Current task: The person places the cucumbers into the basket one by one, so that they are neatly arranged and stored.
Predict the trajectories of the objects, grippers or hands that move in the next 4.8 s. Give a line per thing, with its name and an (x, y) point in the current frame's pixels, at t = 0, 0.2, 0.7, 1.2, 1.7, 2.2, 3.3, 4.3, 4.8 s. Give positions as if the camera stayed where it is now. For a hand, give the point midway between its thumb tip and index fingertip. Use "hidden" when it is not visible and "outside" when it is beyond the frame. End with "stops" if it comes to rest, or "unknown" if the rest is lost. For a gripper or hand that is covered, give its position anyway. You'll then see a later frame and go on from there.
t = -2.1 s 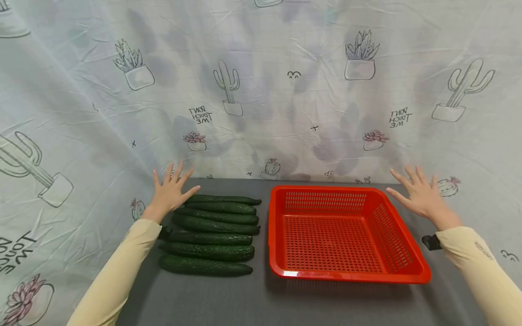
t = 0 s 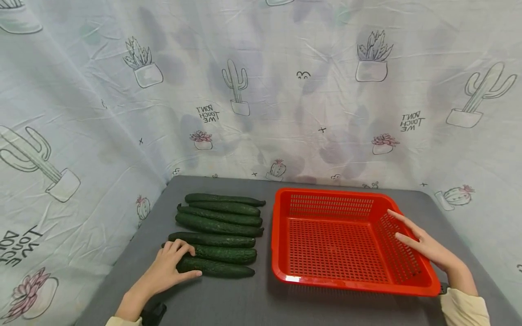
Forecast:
dark green cucumber: (209, 267) (209, 267) (208, 268) (208, 257) (210, 245) (224, 231) (272, 214) (314, 204) (327, 207)
left hand: (194, 267) (195, 269) (194, 269) (187, 261) (188, 249) (205, 234) (258, 215) (302, 203) (320, 205)
right hand: (393, 224) (393, 224) (393, 225) (394, 224) (394, 224) (394, 224) (388, 231) stops

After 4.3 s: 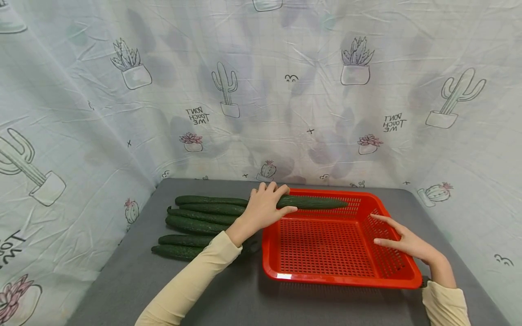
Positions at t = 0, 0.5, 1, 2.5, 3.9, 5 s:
dark green cucumber: (303, 203) (316, 205) (321, 206) (320, 220) stops
left hand: (292, 201) (309, 204) (316, 203) (320, 219) (320, 211) (308, 207)

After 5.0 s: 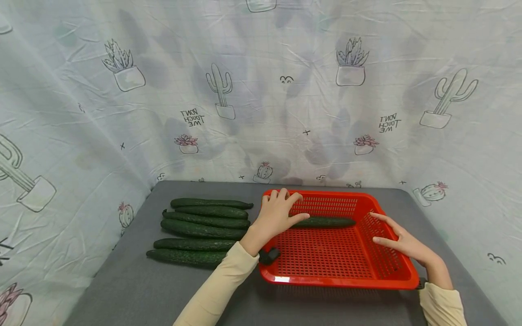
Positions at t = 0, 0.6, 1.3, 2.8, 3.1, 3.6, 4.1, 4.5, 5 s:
left hand: (304, 209) (285, 217) (259, 229) (200, 260) (200, 262) (200, 263) (201, 265) (199, 265) (195, 254)

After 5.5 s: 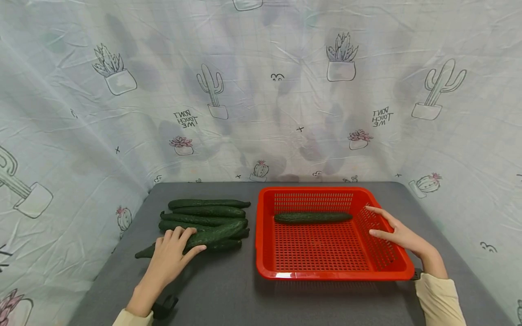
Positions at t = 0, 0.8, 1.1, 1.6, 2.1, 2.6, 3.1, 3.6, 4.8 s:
bumpy dark green cucumber: (193, 241) (225, 221) (240, 215) (265, 206) (291, 200) (307, 203) (315, 208) (314, 211) (311, 221)
left hand: (197, 242) (232, 222) (246, 216) (272, 208) (297, 202) (315, 205) (322, 208) (323, 209) (320, 222)

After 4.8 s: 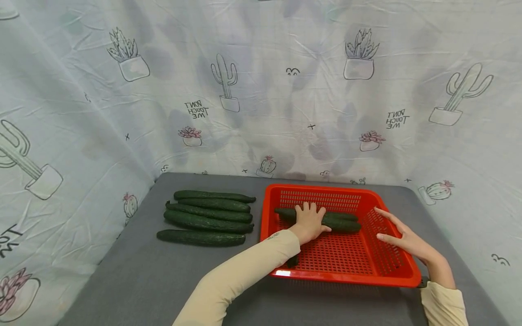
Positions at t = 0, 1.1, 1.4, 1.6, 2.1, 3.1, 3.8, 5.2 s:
left hand: (327, 223) (325, 220) (325, 213) (326, 209) (320, 204) (279, 210) (236, 229) (204, 243)

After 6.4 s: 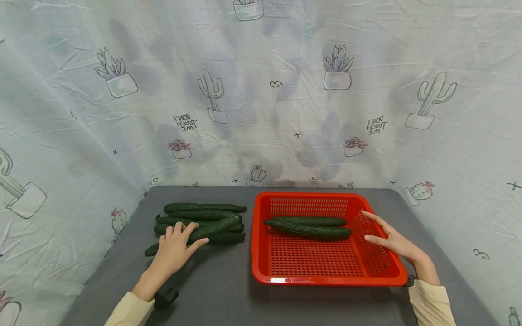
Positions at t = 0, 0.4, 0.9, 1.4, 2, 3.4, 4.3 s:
dark green cucumber: (195, 235) (205, 226) (225, 219) (245, 215) (270, 211) (314, 221) (312, 234)
left hand: (200, 235) (212, 227) (232, 220) (252, 217) (279, 211) (325, 220) (325, 234)

